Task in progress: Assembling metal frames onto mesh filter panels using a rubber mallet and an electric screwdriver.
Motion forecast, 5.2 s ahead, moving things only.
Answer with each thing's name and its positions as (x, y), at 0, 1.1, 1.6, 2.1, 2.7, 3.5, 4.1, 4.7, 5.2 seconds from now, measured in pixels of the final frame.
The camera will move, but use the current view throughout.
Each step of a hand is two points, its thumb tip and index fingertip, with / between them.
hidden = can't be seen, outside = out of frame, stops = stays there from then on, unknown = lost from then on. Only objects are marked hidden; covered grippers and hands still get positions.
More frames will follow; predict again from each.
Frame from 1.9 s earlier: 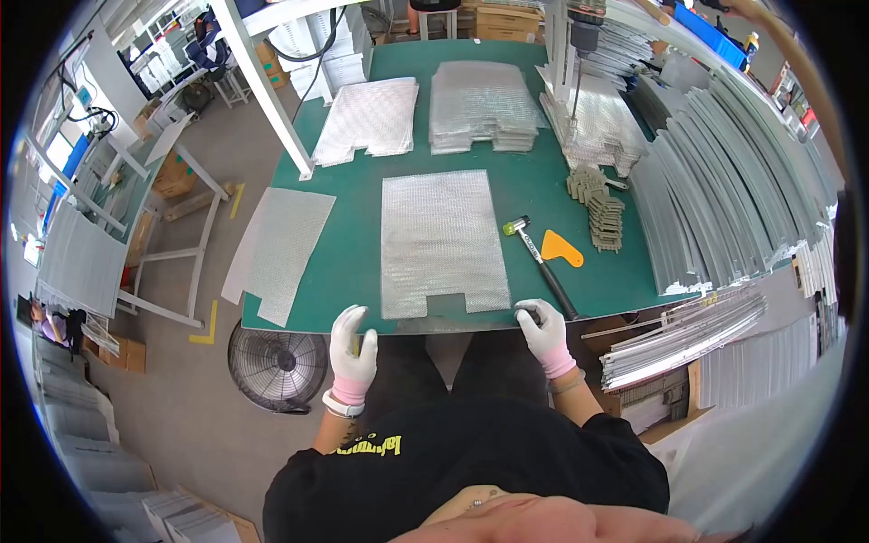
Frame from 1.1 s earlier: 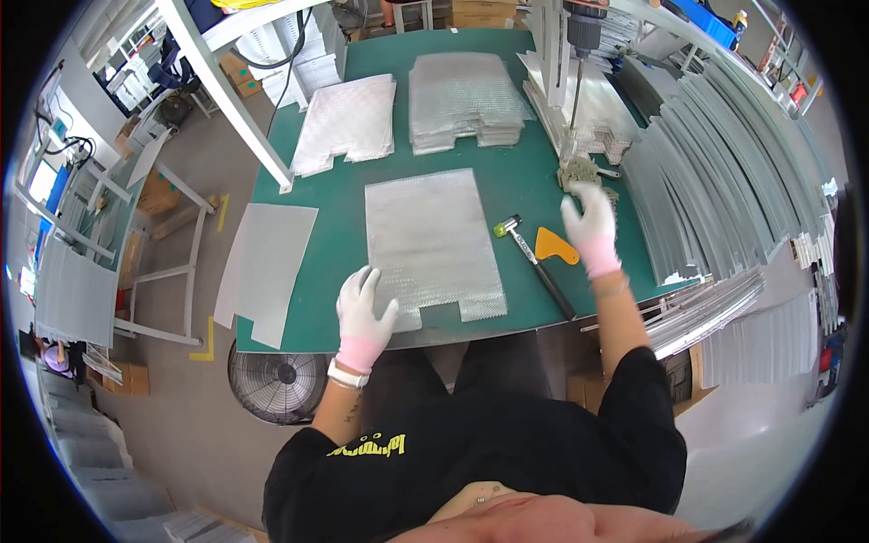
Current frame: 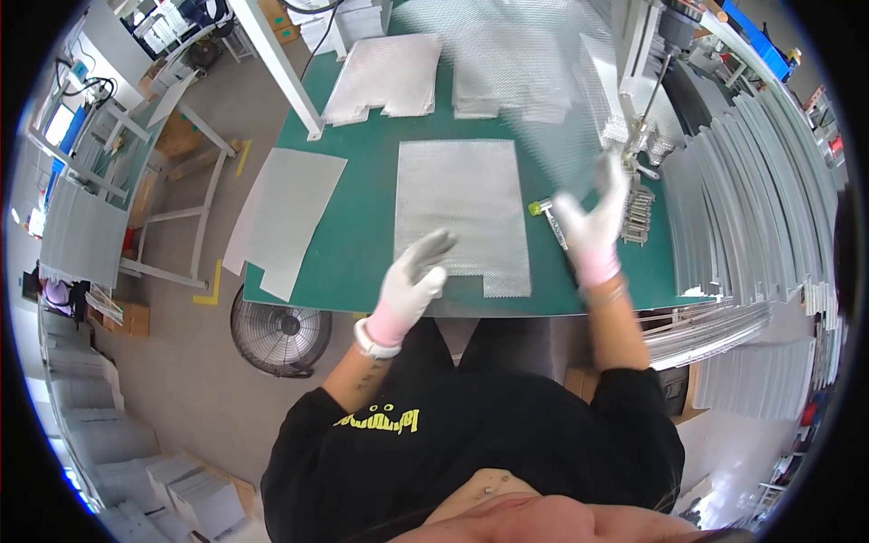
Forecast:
notched silver mesh filter panel: (460, 213) (465, 214) (465, 214) (472, 223) (467, 247) (467, 247) (466, 246) (468, 246) (474, 269)
thin silver mesh sheet: (523, 75) (465, 214) (465, 214) hidden hidden hidden hidden hidden hidden
grey-green plastic latch: hidden hidden hidden hidden (647, 243) (474, 335) (466, 336) (472, 332) (518, 342)
left hand: (442, 269)/(440, 235) (433, 263)/(410, 224) (433, 264)/(411, 224) (433, 275)/(430, 237) (441, 366)/(447, 360) (444, 323)/(448, 318) (458, 331)/(467, 338) (459, 374)/(468, 357) (514, 329)/(526, 293)
right hand: (553, 195)/(609, 153) (516, 269)/(530, 239) (517, 268)/(527, 241) (625, 229)/(662, 224) (646, 247)/(652, 245) (476, 336)/(467, 332) (499, 324)/(491, 330) (478, 334)/(463, 333) (534, 331)/(520, 327)

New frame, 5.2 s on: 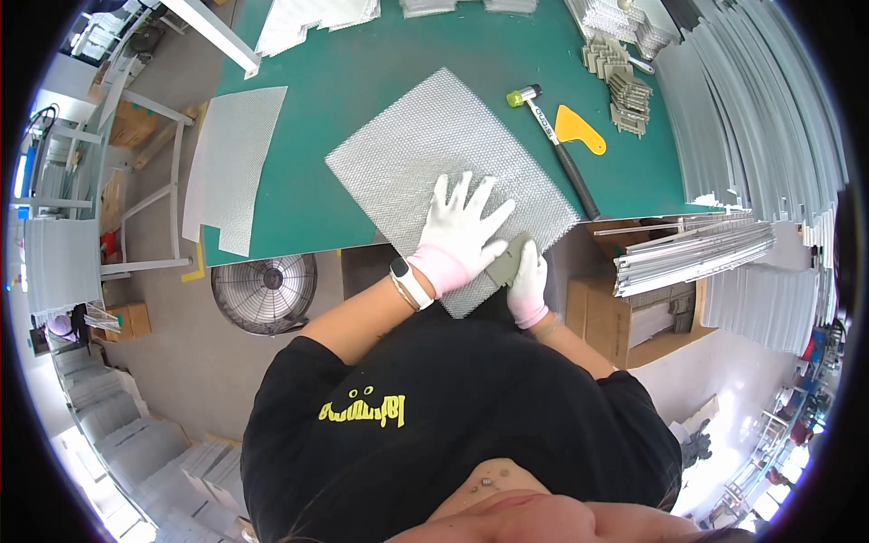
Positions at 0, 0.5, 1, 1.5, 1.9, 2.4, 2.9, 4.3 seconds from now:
notched silver mesh filter panel: (445, 183) (447, 176) (436, 130) stops
grey-green plastic latch: (509, 261) (502, 260) (463, 209) (447, 216) stops
aluminium frame strip: hidden hidden (679, 230) (638, 254) (570, 261) (489, 266) (472, 361) (539, 297)
left hand: (502, 246)/(511, 203) (490, 242)/(501, 203) (458, 225)/(464, 184) (503, 281)/(516, 256) (430, 243)/(443, 211) (219, 262)/(254, 235) (377, 275)/(401, 270) (483, 223)/(506, 224)
right hand: (526, 245)/(509, 242) (495, 247)/(484, 243) (606, 224)/(604, 228) (529, 268)/(513, 263) (574, 249)/(519, 243) (683, 243)/(667, 234) (695, 111)/(670, 122) (507, 214)/(503, 210)

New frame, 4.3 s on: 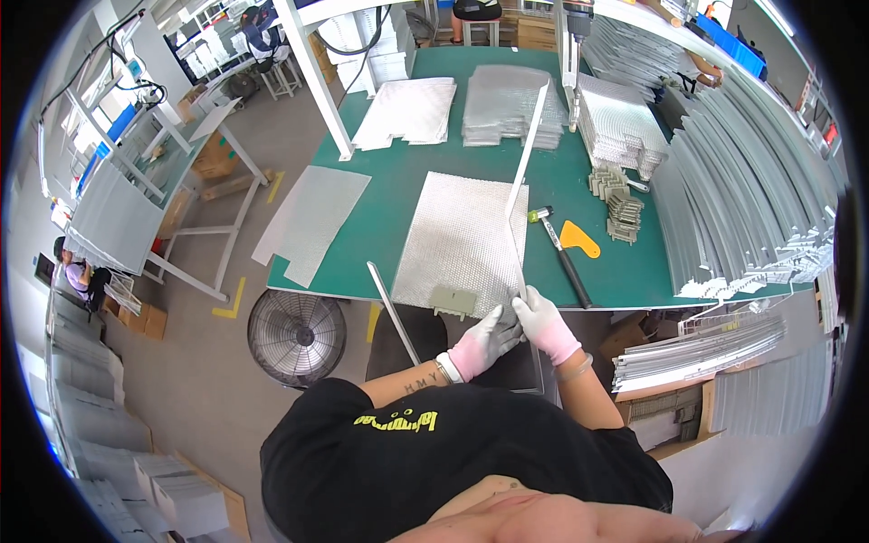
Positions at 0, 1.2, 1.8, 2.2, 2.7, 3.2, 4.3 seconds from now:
notched silver mesh filter panel: (464, 242) (455, 194) (460, 197) (449, 208) (459, 185) (473, 166) (474, 21)
grey-green plastic latch: (454, 300) (451, 240) (465, 248) (459, 257) (469, 257) (479, 266) (461, 158)
aluminium frame strip: (538, 373) (524, 350) (533, 346) (526, 337) (527, 337) (528, 345) (448, 268)
left hand: (498, 307)/(517, 313) (499, 234)/(507, 233) (451, 265)/(451, 246) (393, 251)/(393, 222) (394, 247)/(403, 228) (404, 265)/(394, 234) (358, 165)/(347, 122)
right hand: (517, 299)/(515, 298) (519, 301)/(524, 276) (515, 237)/(515, 237) (515, 251)/(518, 250) (536, 255)/(536, 251) (547, 268)/(545, 260) (554, 162)/(562, 168)

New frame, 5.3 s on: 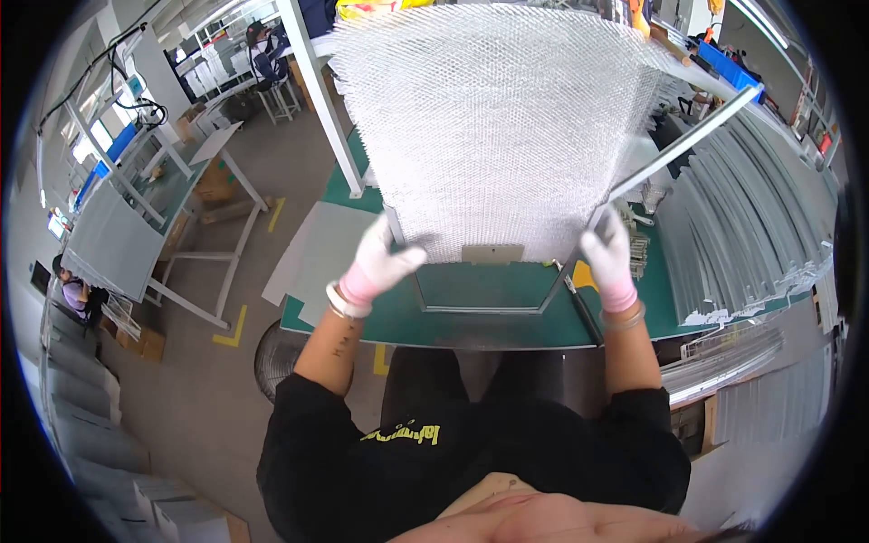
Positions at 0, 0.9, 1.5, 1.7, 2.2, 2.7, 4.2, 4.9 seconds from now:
notched silver mesh filter panel: (500, 136) (488, 191) (484, 248) (486, 253) (498, 364) (499, 367) (493, 247) (485, 314)
grey-green plastic latch: (492, 254) (490, 282) (482, 301) (483, 304) (486, 311) (498, 311) (486, 302) (477, 296)
aluminium frame strip: (482, 310) (480, 305) (481, 305) (484, 292) (479, 303) (503, 303) (486, 309) (475, 291)
left hand: (425, 240)/(425, 219) (417, 262)/(407, 240) (411, 280)/(402, 238) (414, 266)/(415, 241) (455, 377)/(482, 344) (473, 337)/(484, 319) (423, 223)/(418, 205) (394, 379)/(424, 382)
right hand: (575, 225)/(574, 212) (580, 249)/(581, 236) (581, 242)/(581, 222) (602, 232)/(596, 221) (612, 399)/(607, 395) (590, 409)/(605, 398) (522, 311)/(548, 287) (596, 370)/(606, 360)

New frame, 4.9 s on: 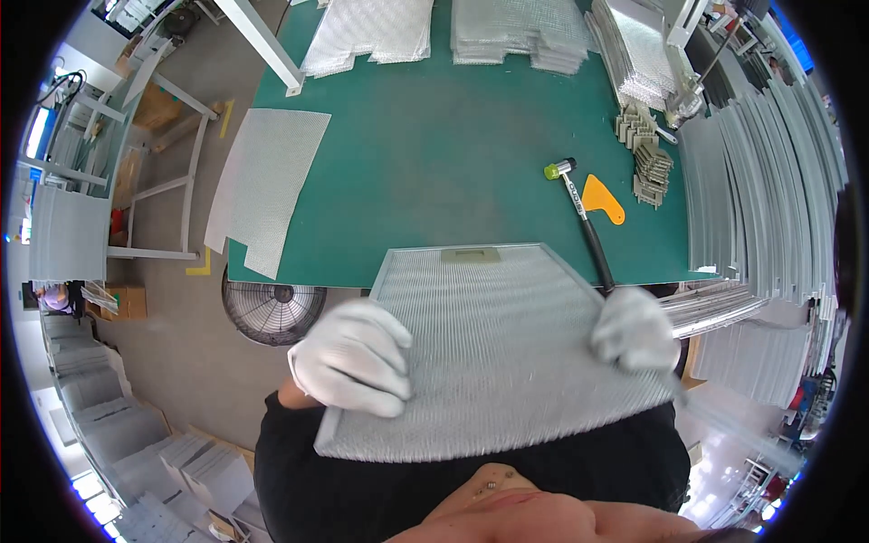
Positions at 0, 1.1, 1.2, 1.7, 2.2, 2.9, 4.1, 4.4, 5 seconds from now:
notched silver mesh filter panel: (486, 346) (485, 365) (483, 365) (530, 261) (520, 215) (477, 236) (458, 218) stops
grey-green plastic latch: (470, 255) hidden hidden hidden (502, 275) (476, 297) (451, 297) (452, 297) (460, 301)
aluminium frame strip: (467, 247) (527, 245) (528, 246) (532, 249) (505, 279) (476, 303) (450, 305) stops
left hand: (349, 411)/(393, 393) (494, 279)/(507, 257) (495, 274)/(502, 254) (402, 297)/(388, 262) (391, 202)/(380, 164) (406, 167)/(372, 113) (345, 121)/(307, 84) (343, 125)/(316, 90) (326, 132)/(319, 103)
right hand: (620, 375)/(633, 362) (599, 422)/(612, 401) (601, 420)/(615, 401) (676, 257)/(652, 231) (665, 206)/(742, 152) (610, 195)/(556, 159) (579, 164)/(501, 111) (573, 167)/(498, 116) (571, 173)/(503, 121)

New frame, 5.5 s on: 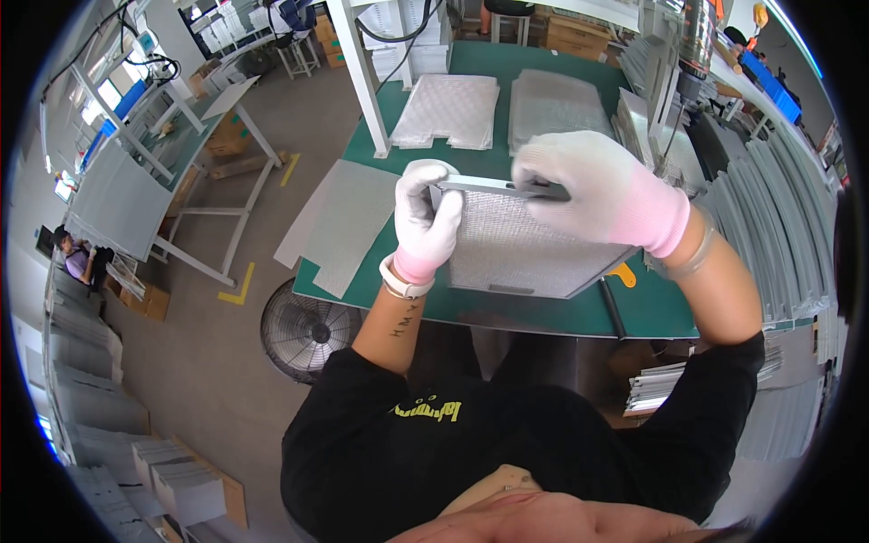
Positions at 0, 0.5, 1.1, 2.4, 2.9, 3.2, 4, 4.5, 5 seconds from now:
notched silver mesh filter panel: (523, 247) (525, 225) (520, 316) (510, 320) (512, 286) (508, 198) (482, 209) stops
grey-green plastic latch: (512, 289) (515, 289) (516, 390) hidden (516, 372) (429, 253) (422, 194) stops
aluminium frame strip: (509, 293) (514, 294) (514, 401) (460, 318) (515, 383) (559, 261) (409, 183) stops
orange plastic scraper: (623, 274) (623, 274) (617, 269) (489, 245) (647, 279) (651, 290) stops
rubber mallet with black handle: (608, 299) (608, 299) (608, 299) (608, 299) (608, 299) (613, 281) (720, 225) (716, 226) (673, 229)
left hand: (454, 194)/(442, 172) (425, 168)/(412, 142) (471, 231)/(469, 224) (454, 230)/(468, 227) (456, 198)/(454, 183) (551, 131)/(559, 120) (602, 234)/(589, 225) (604, 236)/(605, 199) (607, 236)/(604, 181)
right hand: (539, 194)/(536, 181) (648, 192)/(647, 179) (623, 284)/(631, 265) (490, 253)/(496, 246) (638, 294)/(646, 280) (604, 312)/(615, 290) (713, 307)/(720, 254) (702, 316)/(714, 266) (685, 318)/(685, 268)

